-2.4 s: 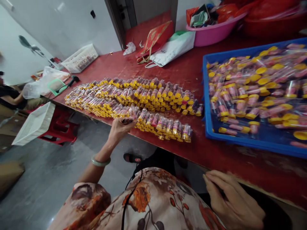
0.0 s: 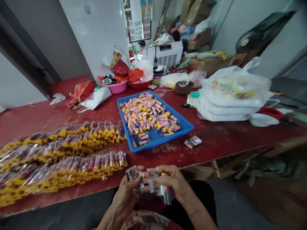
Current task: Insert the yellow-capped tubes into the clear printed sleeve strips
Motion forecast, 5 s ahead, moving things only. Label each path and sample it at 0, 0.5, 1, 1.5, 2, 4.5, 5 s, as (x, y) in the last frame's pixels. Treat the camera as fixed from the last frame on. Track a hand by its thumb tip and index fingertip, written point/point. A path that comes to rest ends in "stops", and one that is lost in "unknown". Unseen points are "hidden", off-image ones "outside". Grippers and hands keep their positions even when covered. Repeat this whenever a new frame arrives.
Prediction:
bunch of clear printed sleeves: (137, 175) (151, 183) (142, 170) (132, 165) (136, 166) hidden (38, 141)
yellow-capped pink tube: (166, 188) (173, 195) (173, 180) (158, 170) (150, 170) hidden hidden
left hand: (143, 177)/(141, 170) (162, 186)/(151, 194) (150, 170)/(143, 177) (141, 161)/(139, 168) (145, 164)/(142, 173) unknown
right hand: (156, 180)/(157, 182) (163, 187)/(165, 190) (176, 182)/(172, 175) (158, 174)/(158, 168) (153, 182)/(151, 169) unknown

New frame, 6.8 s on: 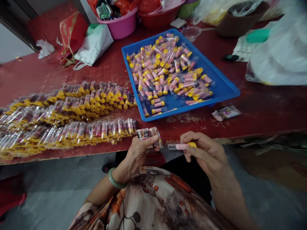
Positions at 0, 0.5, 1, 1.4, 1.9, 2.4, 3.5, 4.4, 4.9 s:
bunch of clear printed sleeves: (148, 135) (147, 136) (145, 138) (143, 139) (146, 139) (153, 144) (154, 148) (148, 148) (147, 147)
yellow-capped pink tube: (182, 147) (177, 152) (170, 153) (169, 151) (160, 146) (165, 144) (168, 151) (161, 151) (161, 148)
left hand: (159, 136)/(157, 135) (157, 134)/(155, 134) (156, 135)/(153, 136) (155, 137)/(152, 136) (158, 140)/(157, 140) (168, 150)/(168, 144) (168, 155)/(170, 151) (162, 156)/(166, 151) (162, 152)/(163, 148)
right hand: (186, 146)/(185, 143) (177, 159)/(182, 154) (174, 162)/(172, 160) (171, 159)/(170, 156) (168, 162)/(164, 153) (175, 155)/(173, 153) (170, 161)/(168, 140) (166, 163)/(164, 143) (168, 159)/(164, 153)

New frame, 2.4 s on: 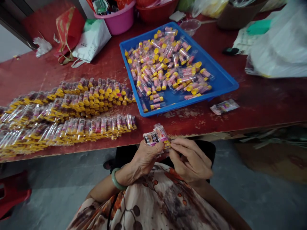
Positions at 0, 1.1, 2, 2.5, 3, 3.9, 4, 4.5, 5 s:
bunch of clear printed sleeves: (151, 138) (152, 141) (146, 141) (145, 140) (144, 140) (27, 99) (23, 95) (64, 81) (62, 93)
yellow-capped pink tube: (163, 137) (166, 144) (159, 144) (158, 141) (157, 140) (43, 96) (39, 94) hidden hidden
left hand: (165, 143)/(166, 138) (165, 147)/(168, 144) (159, 148)/(164, 144) (160, 145)/(160, 141) (158, 145)/(160, 141) (50, 94)/(45, 102) (47, 93)/(40, 98) (76, 87)/(67, 85) (71, 83)/(79, 89)
right hand: (173, 148)/(170, 146) (167, 153)/(165, 132) (164, 155)/(161, 136) (166, 152)/(161, 145) (164, 151)/(159, 146) (172, 151)/(169, 154) (170, 152)/(168, 154) (169, 150)/(164, 152) (181, 88)/(175, 85)

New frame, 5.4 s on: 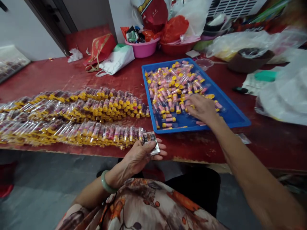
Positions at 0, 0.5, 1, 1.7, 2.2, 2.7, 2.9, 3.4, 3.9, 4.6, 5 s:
bunch of clear printed sleeves: (151, 142) (163, 143) (171, 145) (176, 152) (171, 149) (169, 150) (169, 151) (169, 150) (174, 156) (172, 155) (171, 156)
yellow-capped pink tube: (188, 103) (184, 188) (200, 194) (206, 181) (209, 173) (205, 175) (200, 177) (188, 167) (189, 163) (187, 162) (186, 161)
left hand: (158, 142)/(160, 141) (171, 144)/(171, 146) (184, 151)/(177, 145) (193, 161)/(185, 156) (184, 152)/(176, 150) (185, 152)/(176, 151) (185, 155)/(177, 153) (185, 158)/(179, 153) (194, 170)/(188, 161) (192, 167)/(186, 162) (192, 168)/(185, 163)
right hand: (187, 105)/(185, 102) (189, 188)/(182, 182) (199, 200)/(193, 188) (192, 165)/(193, 171) (210, 176)/(212, 170) (198, 176)/(209, 174) (192, 177)/(205, 176) (193, 183)/(195, 170) (189, 172)/(201, 177) (192, 176)/(194, 174) (192, 176)/(192, 175)

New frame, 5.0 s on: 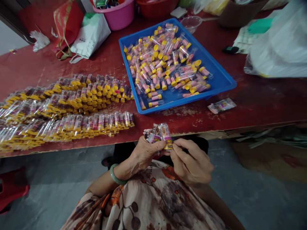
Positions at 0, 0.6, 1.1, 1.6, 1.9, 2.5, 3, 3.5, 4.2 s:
bunch of clear printed sleeves: (152, 135) (151, 134) (151, 135) (150, 134) (150, 135) (97, 137) (83, 124) (83, 141) (130, 129)
yellow-capped pink tube: (166, 137) (164, 135) (164, 135) (163, 133) (163, 134) (108, 131) (93, 124) hidden hidden
yellow-capped pink tube: (154, 94) (154, 94) (154, 94) (154, 94) (154, 94) (154, 94) (154, 94) (164, 100) (181, 110)
left hand: (169, 142)/(167, 138) (166, 140)/(164, 136) (167, 141)/(164, 138) (165, 139)/(163, 136) (166, 140)/(163, 136) (110, 133)/(110, 137) (92, 126)/(80, 134) (87, 131)/(93, 133) (135, 126)/(140, 130)
right hand: (173, 149)/(170, 149) (170, 146)/(170, 145) (169, 147)/(166, 151) (168, 144)/(168, 143) (168, 145)/(167, 145) (162, 147)/(162, 145) (160, 146)/(157, 147) unknown

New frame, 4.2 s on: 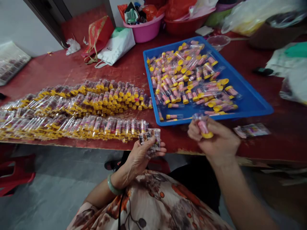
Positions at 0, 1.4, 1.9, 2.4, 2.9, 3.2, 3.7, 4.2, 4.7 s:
bunch of clear printed sleeves: (150, 139) (165, 143) (160, 146) (159, 146) (160, 145) (159, 145) (159, 147) (159, 144) (165, 152)
yellow-capped pink tube: (203, 127) (183, 170) (184, 165) (185, 162) (183, 162) (190, 164) (181, 164) (178, 161) (175, 153)
left hand: (156, 137)/(160, 142) (178, 145)/(173, 147) (173, 146)/(169, 145) (171, 144)/(168, 145) (169, 144)/(167, 144) (168, 143)/(166, 145) (170, 144)/(167, 146) (174, 147)/(168, 147) (184, 161)/(179, 157)
right hand: (202, 121)/(197, 124) (189, 176)/(189, 171) (185, 169)/(190, 166) (187, 167)/(191, 162) (184, 167)/(187, 162) (191, 167)/(193, 164) (181, 169)/(186, 165) (183, 171)/(188, 162) (184, 169)/(192, 163)

